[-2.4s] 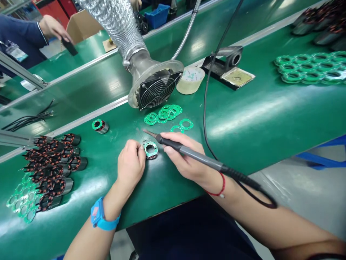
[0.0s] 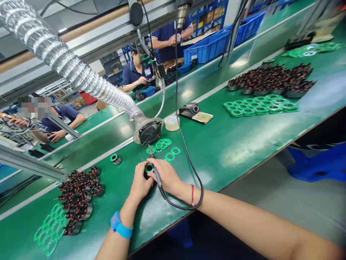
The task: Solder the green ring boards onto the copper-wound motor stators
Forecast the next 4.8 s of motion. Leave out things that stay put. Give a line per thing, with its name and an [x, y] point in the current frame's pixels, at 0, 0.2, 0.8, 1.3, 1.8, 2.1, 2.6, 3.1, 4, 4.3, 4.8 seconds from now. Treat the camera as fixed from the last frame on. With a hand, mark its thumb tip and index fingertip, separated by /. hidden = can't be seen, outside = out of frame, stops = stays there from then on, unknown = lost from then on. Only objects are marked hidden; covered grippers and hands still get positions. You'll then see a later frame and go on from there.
soldering iron: [157, 174] [156, 173] [158, 176] [159, 175] [157, 175] [157, 177] [167, 164] [165, 164] [171, 163] [183, 158] [164, 169]
stator with green ring board: [149, 170] [146, 170] [142, 166] [142, 153] [136, 151] [136, 157] [126, 159] [112, 141] [103, 144] stops
stator with green ring board: [116, 159] [116, 159] [116, 159] [116, 159] [116, 159] [116, 159] [116, 159] [106, 144] [99, 146] stops
copper-wound motor stator: hidden hidden hidden hidden hidden hidden hidden hidden [115, 173] [141, 177] [148, 177]
green ring board: hidden hidden hidden hidden [164, 163] [164, 163] [164, 163] [164, 163] [164, 163] [164, 163] [158, 167]
left hand: [151, 175]/[151, 163] [152, 175]/[151, 164] [152, 179]/[146, 165] [151, 178]/[146, 168] [151, 181]/[147, 170] [149, 179]/[147, 170] [138, 171]/[133, 162] [118, 147]/[114, 143] [119, 170]/[112, 173] [137, 179]/[138, 179] [151, 183]/[147, 173]
right hand: [150, 173]/[146, 161] [150, 173]/[146, 161] [150, 172]/[147, 163] [152, 171]/[148, 162] [151, 172]/[146, 164] [151, 175]/[146, 166] [159, 164]/[156, 152] [160, 164]/[155, 153] [162, 160]/[158, 152] [174, 156]/[170, 151] [167, 172]/[154, 167]

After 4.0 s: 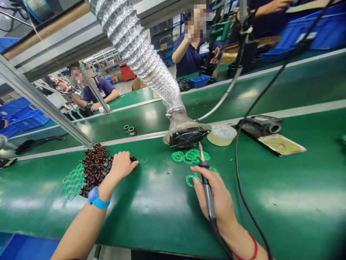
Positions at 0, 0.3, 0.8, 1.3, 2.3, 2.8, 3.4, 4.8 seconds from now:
soldering iron: [208, 191] [229, 192] [189, 185] [189, 193] [216, 209] [209, 210] [199, 195] [181, 195]
copper-wound motor stator: [132, 162] [159, 181] [167, 184] [161, 183] [162, 182] [164, 183] [166, 190] [169, 188]
green ring board: [191, 181] [191, 181] [183, 180] [176, 183] [178, 183] [178, 183] [175, 179] [170, 186]
left hand: [137, 160]/[130, 160] [154, 182]/[155, 180] [167, 192]/[167, 179] [159, 190]/[165, 177] [162, 189]/[167, 176] [163, 189]/[168, 177] [168, 200]/[169, 182] [167, 192]/[170, 181]
right hand: [196, 180]/[193, 169] [214, 183]/[210, 173] [192, 190]/[178, 177] [186, 190]/[174, 179] [198, 200]/[196, 196] [193, 196]/[188, 182] [181, 183]/[184, 171] [170, 194]/[170, 177]

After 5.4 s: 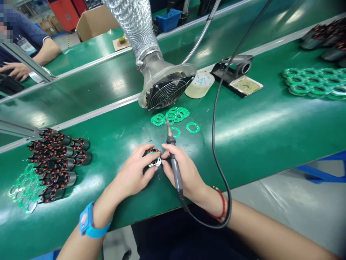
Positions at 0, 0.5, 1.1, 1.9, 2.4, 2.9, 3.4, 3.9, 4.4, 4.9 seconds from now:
soldering iron: [175, 163] [176, 166] [162, 159] [191, 161] [193, 161] [163, 161] [162, 163] [164, 175] [192, 163] [180, 162]
left hand: [155, 166]/[162, 155] [156, 161]/[155, 150] [140, 157]/[141, 160] [139, 154]/[138, 158] [139, 156]/[138, 159] [142, 157]/[140, 153] [141, 156]/[142, 160] [140, 157]/[141, 161] [136, 157]/[137, 160] [136, 157]/[137, 160]
right hand: [166, 161]/[162, 147] [165, 161]/[162, 149] [150, 162]/[148, 145] [169, 157]/[163, 148] [171, 160]/[166, 155] [155, 160]/[144, 147] [150, 165]/[144, 148] [156, 167]/[143, 158] [173, 161]/[163, 153] [165, 159]/[160, 144]

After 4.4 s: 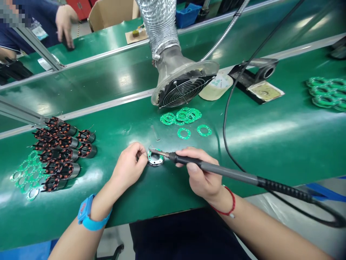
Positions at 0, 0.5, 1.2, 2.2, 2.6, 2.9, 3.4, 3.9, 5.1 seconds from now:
soldering iron: [208, 167] [195, 165] [170, 162] [186, 171] [207, 172] [207, 171] [197, 164] [175, 159] [178, 158]
copper-wound motor stator: [156, 159] [156, 158] [157, 158] [155, 158] [155, 157] [155, 157] [157, 157] [155, 157] [161, 151]
green ring board: [156, 157] [156, 156] [157, 156] [155, 155] [155, 156] [155, 156] [157, 155] [156, 155] [162, 150]
left hand: [143, 155]/[144, 158] [143, 154]/[144, 157] [149, 157]/[148, 160] [147, 153]/[146, 158] [146, 153]/[143, 161] [147, 153]/[144, 162] [146, 153]/[144, 162] [157, 166]/[152, 146] [155, 161]/[153, 145]
right hand: [186, 163]/[175, 153] [176, 160]/[173, 143] [156, 163]/[153, 144] [172, 161]/[164, 148] [182, 169]/[176, 160] [181, 167]/[176, 161] [178, 155]/[175, 141] [160, 157]/[159, 140] [161, 157]/[164, 141]

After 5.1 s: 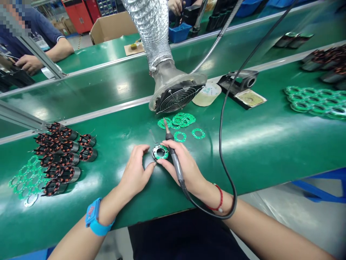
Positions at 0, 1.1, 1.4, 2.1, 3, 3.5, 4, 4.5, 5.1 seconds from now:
soldering iron: [175, 159] [184, 160] [187, 159] [182, 147] [167, 170] [176, 154] [191, 168] [206, 167] [208, 169]
copper-wound motor stator: [160, 153] [139, 145] [117, 126] stops
green ring board: [160, 152] [139, 142] [116, 123] stops
copper-wound motor stator: [89, 155] [89, 155] [82, 152] [142, 165] [152, 169] [142, 161] [147, 160] [150, 156] [150, 156]
green ring board: [180, 136] [180, 136] [180, 136] [173, 142] [165, 150] stops
left hand: [154, 163]/[152, 148] [142, 149]/[135, 139] [105, 146]/[92, 139] [124, 157]/[135, 144] [143, 174]/[147, 155] [143, 168]/[144, 152] [150, 167]/[153, 148] [152, 163]/[153, 148] [151, 162]/[153, 148]
right hand: [160, 158]/[162, 143] [169, 160]/[170, 142] [174, 156]/[172, 143] [177, 148]/[171, 138] [156, 175]/[154, 159] [168, 157]/[163, 145] [177, 160]/[172, 146] [188, 164]/[183, 160] [189, 164]/[183, 159]

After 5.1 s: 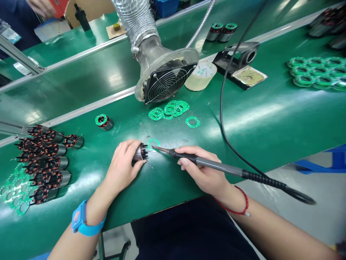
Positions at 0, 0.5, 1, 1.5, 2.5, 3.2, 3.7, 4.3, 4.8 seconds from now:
soldering iron: [201, 161] [185, 159] [180, 150] [165, 165] [150, 155] [162, 167] [168, 161] [168, 163] [159, 151]
copper-wound motor stator: [140, 152] [140, 154] [144, 160] [146, 162] [144, 157] [146, 161] [147, 161] [147, 157] [144, 153]
green ring board: [154, 144] [154, 144] [153, 156] [158, 162] [145, 152] [148, 157] [148, 159] [148, 155] [145, 150]
left hand: [143, 158]/[143, 143] [144, 159]/[140, 141] [150, 168]/[147, 150] [139, 165]/[145, 153] [137, 160]/[142, 151] [149, 162]/[150, 150] [150, 167]/[157, 155] [150, 160]/[152, 140] [130, 160]/[132, 162]
right hand: [181, 158]/[175, 153] [174, 154]/[166, 146] [159, 150]/[161, 136] [154, 170]/[151, 151] [144, 155]/[136, 141] [157, 163]/[144, 146] [160, 158]/[155, 143] [158, 159]/[151, 144] [147, 157]/[144, 144]

